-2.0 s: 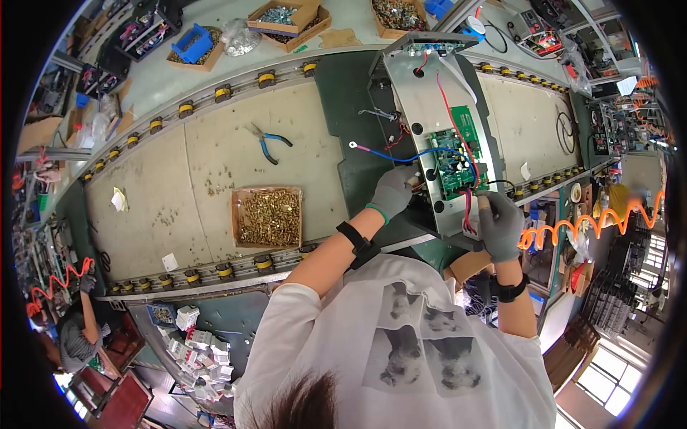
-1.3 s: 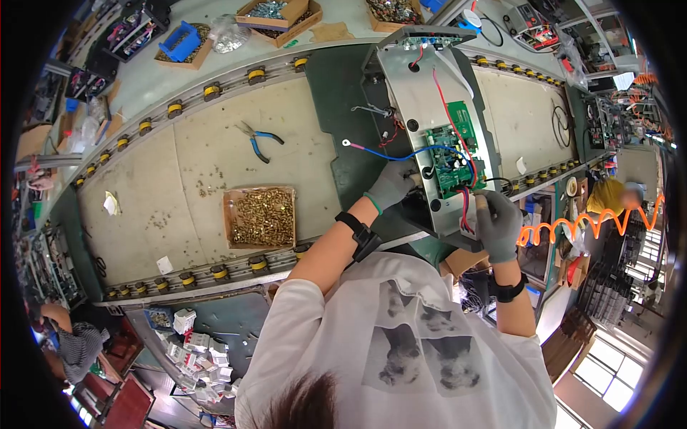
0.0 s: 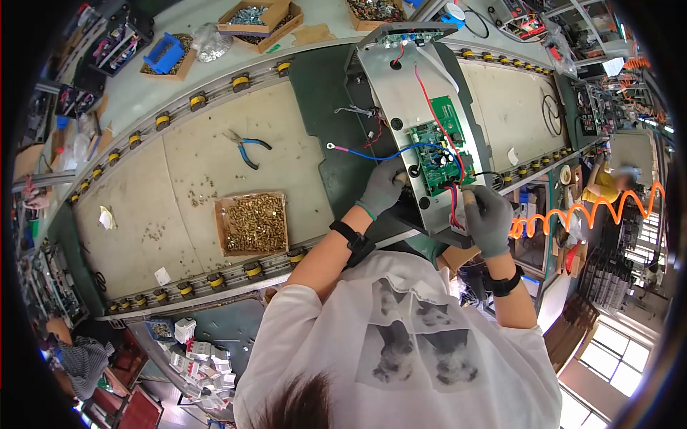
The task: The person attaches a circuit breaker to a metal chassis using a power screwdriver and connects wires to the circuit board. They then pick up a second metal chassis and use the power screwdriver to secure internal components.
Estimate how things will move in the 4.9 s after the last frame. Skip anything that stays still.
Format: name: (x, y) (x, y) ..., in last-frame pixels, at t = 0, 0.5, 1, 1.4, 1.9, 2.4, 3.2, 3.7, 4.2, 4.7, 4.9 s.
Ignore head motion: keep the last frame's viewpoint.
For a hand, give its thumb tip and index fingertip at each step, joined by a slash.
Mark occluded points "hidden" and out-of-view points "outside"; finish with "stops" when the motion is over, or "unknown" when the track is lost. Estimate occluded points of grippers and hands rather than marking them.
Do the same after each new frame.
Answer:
black cable with white connector: (405, 178) (405, 178) (405, 172) (405, 168) (426, 171) (417, 165) (411, 143) (413, 146) (413, 148) (418, 149) (423, 147)
left hand: (404, 175)/(412, 167) (410, 175)/(411, 170) (404, 180)/(409, 165) (392, 181)/(394, 168) (404, 183)/(404, 175) (401, 174)/(404, 168) (413, 203)/(413, 200) (400, 193)/(400, 174) (386, 177)/(385, 168) (397, 176)/(398, 171) (383, 183)/(388, 180)
right hand: (470, 195)/(469, 190) (470, 195)/(470, 191) (430, 187)/(415, 165) (423, 179)/(413, 168) (456, 172)/(460, 168) (434, 154)/(440, 147) (415, 124)/(419, 118) (413, 123)/(413, 118) (410, 127)/(408, 122) (435, 113)/(427, 106) (445, 114)/(435, 107)

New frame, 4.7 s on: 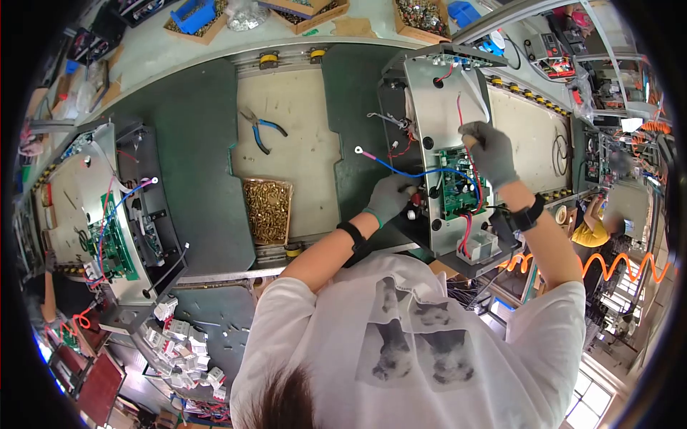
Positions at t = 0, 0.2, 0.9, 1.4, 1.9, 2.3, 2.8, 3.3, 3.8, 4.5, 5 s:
blue wire with ring terminal: (418, 175) (418, 175) (418, 175) (446, 163) (497, 228) (482, 259) (475, 258) (475, 261) (482, 264) (489, 262) (496, 263)
long red wire with ring terminal: (469, 150) (469, 150) (469, 150) (531, 163) (558, 232) (552, 238) (548, 241) (542, 242) (542, 243) (537, 243) (536, 241)
black cable with white connector: (444, 172) (448, 172) (448, 166) (445, 165) (446, 170) (449, 173) (455, 174) (440, 198) (434, 198) stops
left hand: (413, 191)/(415, 186) (406, 200)/(411, 198) (462, 147)/(464, 136) (460, 142)/(461, 133) (464, 147)/(468, 145) (459, 150)/(469, 150) (469, 147)/(473, 145) (468, 153)/(472, 149) (466, 147)/(467, 143) stops
right hand: (469, 141)/(462, 132) (477, 144)/(470, 135) (478, 148)/(478, 142) (500, 193)/(502, 185) (530, 219)/(531, 221) stops

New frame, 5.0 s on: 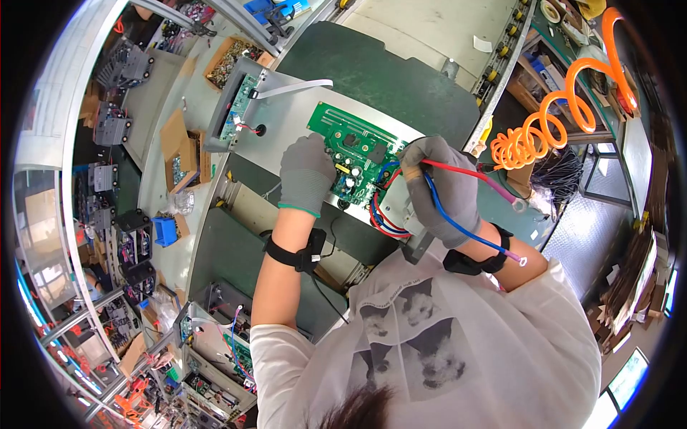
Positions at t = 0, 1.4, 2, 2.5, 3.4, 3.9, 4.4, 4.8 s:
blue wire with ring terminal: (445, 217) (451, 188) (297, 133) (297, 133) (281, 170) (296, 186) (300, 185) (275, 210)
long red wire with ring terminal: (448, 167) (448, 162) (335, 110) stops
black cable with white connector: (332, 222) (309, 208) hidden hidden hidden hidden hidden hidden
thin twisted red and black wire: hidden hidden (290, 202) (290, 202) (279, 204) (303, 193) (316, 186) (308, 194)
left hand: (319, 151)/(316, 149) (300, 246)/(291, 224) (307, 250)/(299, 239) (308, 231)/(293, 226) (271, 212)/(263, 198) (318, 214)/(294, 199) (326, 212)/(312, 198) (322, 222)/(326, 217)
right hand: (409, 160)/(415, 158) (398, 164)/(395, 150) (322, 233)/(315, 223) (306, 225)/(303, 221) (304, 181)/(314, 169) (309, 182)/(317, 168) (310, 180)/(318, 168) (286, 194)/(271, 183)

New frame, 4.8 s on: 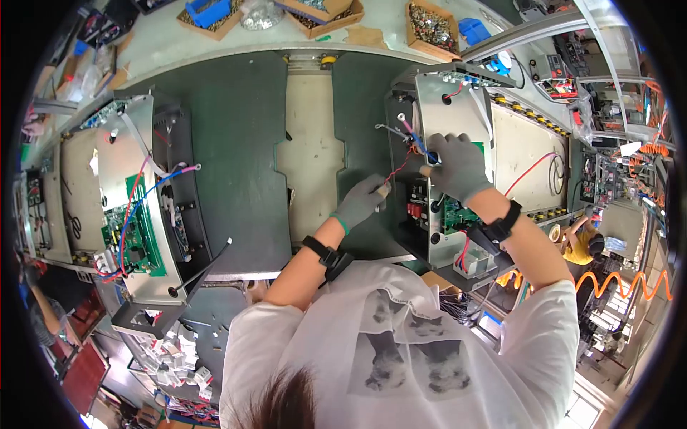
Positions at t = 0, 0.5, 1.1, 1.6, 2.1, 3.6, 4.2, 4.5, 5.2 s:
blue wire with ring terminal: (432, 161) (486, 144) (477, 146) (475, 149) (462, 152) (456, 183) (448, 170) (455, 168) (445, 170)
thin twisted red and black wire: (400, 165) (405, 147) (410, 150) (409, 151) (409, 152) (453, 169) (447, 164) stops
left hand: (387, 194)/(388, 193) (415, 156)/(413, 148) (421, 164)/(423, 149) (421, 161)/(424, 153) (426, 162)/(420, 139) (465, 192)/(461, 177) (443, 190)/(439, 166) (456, 186)/(443, 160) (442, 179)/(439, 165)
right hand: (433, 159)/(438, 141) (475, 144)/(467, 145) (464, 145)/(454, 147) (463, 147)/(454, 147) (445, 161)/(442, 154) (470, 179)/(458, 180) (453, 181)/(451, 178) (462, 178)/(465, 173) (457, 179)/(462, 177)

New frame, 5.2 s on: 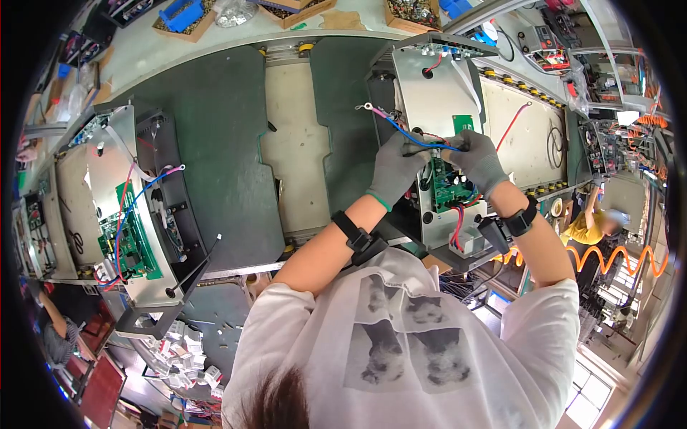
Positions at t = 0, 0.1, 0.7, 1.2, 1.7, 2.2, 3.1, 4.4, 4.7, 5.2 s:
blue wire with ring terminal: (432, 146) (429, 146) (431, 145) (429, 146) (428, 142) (500, 140) (451, 112) stops
long red wire with ring terminal: (500, 143) (500, 143) (500, 143) (500, 143) (500, 143) (502, 168) (518, 139) stops
white ribbon cable: (470, 80) (470, 80) (470, 80) (470, 80) (470, 80) (470, 80) (497, 88) (481, 107) (466, 101) (443, 102)
left hand: (428, 156)/(423, 141) (427, 156)/(423, 141) (428, 158)/(422, 144) (429, 158)/(423, 142) (428, 158)/(423, 147) (437, 171)/(444, 143) (433, 172)/(446, 155) (454, 170)/(460, 154) (447, 161)/(447, 135) (428, 176)/(425, 153)
right hand: (444, 154)/(450, 152) (444, 154)/(448, 151) (442, 151)/(447, 148) (444, 153)/(450, 153) (441, 152)/(443, 143) (495, 115)/(490, 115) (510, 109)/(507, 95) (468, 179)/(466, 161) (473, 151)/(471, 143) (453, 147)/(450, 141)

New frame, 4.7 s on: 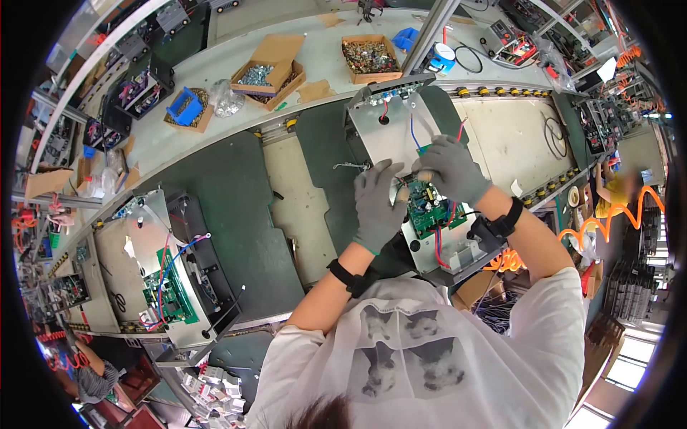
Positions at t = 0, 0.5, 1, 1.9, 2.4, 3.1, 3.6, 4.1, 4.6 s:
blue wire with ring terminal: (418, 146) (418, 146) (418, 146) (469, 188) (424, 141) stops
long red wire with ring terminal: (458, 136) (458, 136) (458, 136) (468, 192) (456, 182) stops
short red and black wire: (386, 109) (386, 109) (386, 109) (386, 109) (384, 110) (369, 124) (374, 118) stops
left hand: (404, 191)/(397, 169) (401, 208)/(393, 190) (399, 207)/(392, 189) (392, 208)/(396, 184) (379, 164)/(377, 141) (369, 123)/(362, 117) (359, 113)/(354, 92) (362, 120)/(355, 96) (362, 121)/(354, 96)
right hand: (427, 175)/(421, 169) (416, 177)/(412, 173) (416, 176)/(404, 171) (476, 159)/(474, 142) (386, 115)/(389, 114) (378, 130)/(373, 124) (375, 115)/(374, 121) stops

